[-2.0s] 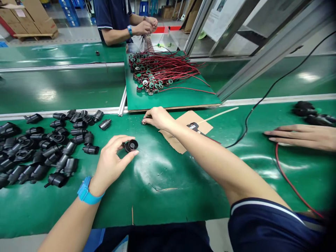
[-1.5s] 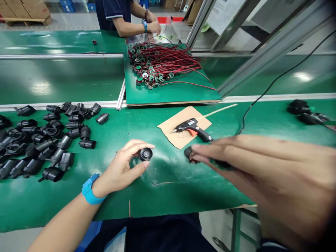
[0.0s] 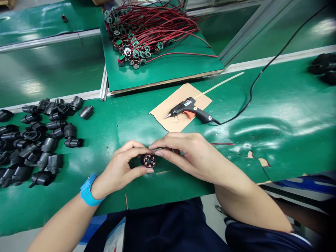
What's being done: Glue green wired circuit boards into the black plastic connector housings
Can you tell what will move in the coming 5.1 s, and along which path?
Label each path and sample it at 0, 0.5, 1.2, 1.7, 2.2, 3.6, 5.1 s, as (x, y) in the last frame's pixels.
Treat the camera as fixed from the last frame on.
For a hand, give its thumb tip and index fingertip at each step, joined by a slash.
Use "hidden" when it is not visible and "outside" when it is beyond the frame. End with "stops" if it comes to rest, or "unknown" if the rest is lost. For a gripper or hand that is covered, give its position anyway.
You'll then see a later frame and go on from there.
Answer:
black plastic connector housing: (148, 160) (145, 157) (144, 157) (145, 162) (143, 156) (125, 154) (123, 154)
green circuit board with coil and red wire: (154, 155) (150, 154) (152, 152) (153, 155) (148, 152) (135, 143) (137, 147)
black hot glue gun: (188, 108) (188, 108) (188, 108) (188, 108) (188, 108) (183, 107) (167, 120)
left hand: (152, 170)/(154, 153) (150, 163)/(151, 147) (142, 157)/(150, 147) (143, 161)/(152, 149) (146, 160)/(150, 144) (137, 152)/(133, 140) (140, 153)/(133, 146)
right hand: (158, 151)/(149, 150) (160, 155)/(148, 146) (147, 159)/(141, 145) (146, 162)/(148, 149) (150, 158)/(145, 143) (189, 110)/(196, 103) (166, 129)/(168, 121)

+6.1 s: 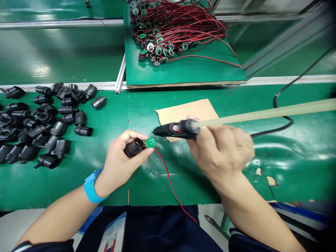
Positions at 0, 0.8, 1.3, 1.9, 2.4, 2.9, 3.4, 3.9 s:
black plastic connector housing: (134, 148) (139, 153) (151, 149) (151, 146) (148, 147) (148, 149) (183, 141) (315, 121)
green circuit board with coil and red wire: (150, 143) (156, 146) (159, 143) (155, 146) (150, 148) (149, 149) hidden hidden
black hot glue gun: (181, 130) (193, 114) stops
left hand: (150, 149)/(145, 141) (154, 156)/(152, 142) (156, 156)/(157, 138) (156, 154)/(159, 137) (151, 150)/(156, 141) (151, 150)/(157, 142) (140, 145)/(140, 120) (106, 111)/(107, 99)
right hand: (187, 134)/(188, 123) (158, 154)/(158, 150) (170, 146)/(166, 147) (172, 156)/(157, 150) (162, 152)/(160, 147) (159, 157)/(158, 157) (189, 149)/(187, 138) (317, 103)/(318, 101)

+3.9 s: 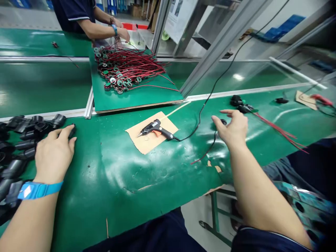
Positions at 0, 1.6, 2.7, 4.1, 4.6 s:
black plastic connector housing: (222, 122) hidden (215, 127) stops
black plastic connector housing: (70, 131) (115, 163) (128, 185) (127, 180) (128, 171)
green circuit board with coil and red wire: hidden (178, 118) (136, 178) (135, 173) (133, 168)
left hand: (76, 137)/(77, 126) (119, 171)/(123, 154) (138, 203)/(136, 184) (134, 193)/(137, 181) (133, 177)/(133, 166)
right hand: (214, 113)/(216, 112) (168, 130)/(163, 111) (140, 174)/(132, 174) (143, 170)/(135, 170) (140, 169)/(127, 158)

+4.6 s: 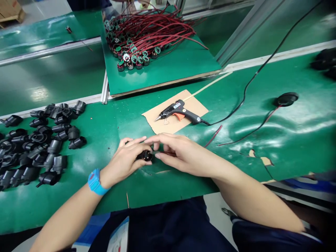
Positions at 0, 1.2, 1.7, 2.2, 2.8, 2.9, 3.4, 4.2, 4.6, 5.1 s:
black hot glue gun: (177, 109) (177, 109) (177, 109) (177, 101) (174, 123) (173, 123) (174, 123) (176, 110) (174, 108) (174, 108)
black plastic connector housing: (145, 155) (131, 156) (122, 154) (118, 152) (117, 152) (118, 153) (117, 152) (114, 152) (116, 154) (129, 150)
green circuit board with coil and red wire: (151, 153) (143, 148) (138, 145) (134, 143) (136, 144) (137, 145) (137, 144) (134, 144) (136, 145) (140, 142)
left hand: (151, 162)/(151, 152) (144, 154)/(136, 145) (139, 151)/(133, 143) (136, 148)/(130, 141) (138, 150)/(132, 144) (138, 150)/(132, 144) (137, 151)/(132, 144) (136, 151)/(130, 144) (137, 150)/(130, 143) (144, 155)/(143, 142)
right hand: (158, 155)/(144, 143) (143, 153)/(147, 153) (181, 112)/(188, 107) (181, 112)/(184, 105) (173, 127)/(173, 120) (173, 128)/(171, 120) (173, 128)/(171, 125) (172, 119)/(181, 111) (157, 134)/(156, 124) (151, 142)/(144, 140)

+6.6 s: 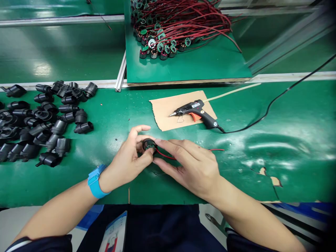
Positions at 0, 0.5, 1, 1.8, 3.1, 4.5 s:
black plastic connector housing: (148, 146) (216, 131) (317, 116) (306, 115) stops
black plastic connector housing: (84, 127) hidden hidden (121, 133) (151, 158) (159, 172)
green circuit board with coil and red wire: hidden hidden hidden (176, 53) (170, 162) (182, 161)
left hand: (152, 150)/(151, 130) (127, 138)/(131, 122) unknown
right hand: (157, 155)/(155, 144) (220, 141)/(222, 130) (301, 111)/(302, 106) (170, 57)/(175, 48) (162, 189)/(164, 158) (177, 182)/(166, 156)

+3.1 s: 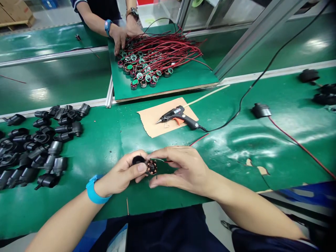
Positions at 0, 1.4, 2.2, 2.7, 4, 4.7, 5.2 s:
black plastic connector housing: (139, 163) (147, 175) (151, 171) (151, 172) (137, 167) (136, 169) (124, 157)
green circuit board with coil and red wire: (154, 165) (161, 161) (155, 164) (151, 164) (149, 159) (148, 163) (135, 150)
left hand: (148, 165)/(148, 169) (158, 195)/(151, 174) (156, 191)/(163, 169) (156, 189)/(153, 178) (151, 173)/(141, 161) (152, 171)/(143, 162) (138, 155)/(131, 146)
right hand: (149, 189)/(149, 162) (157, 179)/(150, 159) (156, 180)/(144, 160) (155, 164)/(146, 161) (145, 184)/(140, 166) (181, 124)/(183, 111) (185, 120)/(185, 113)

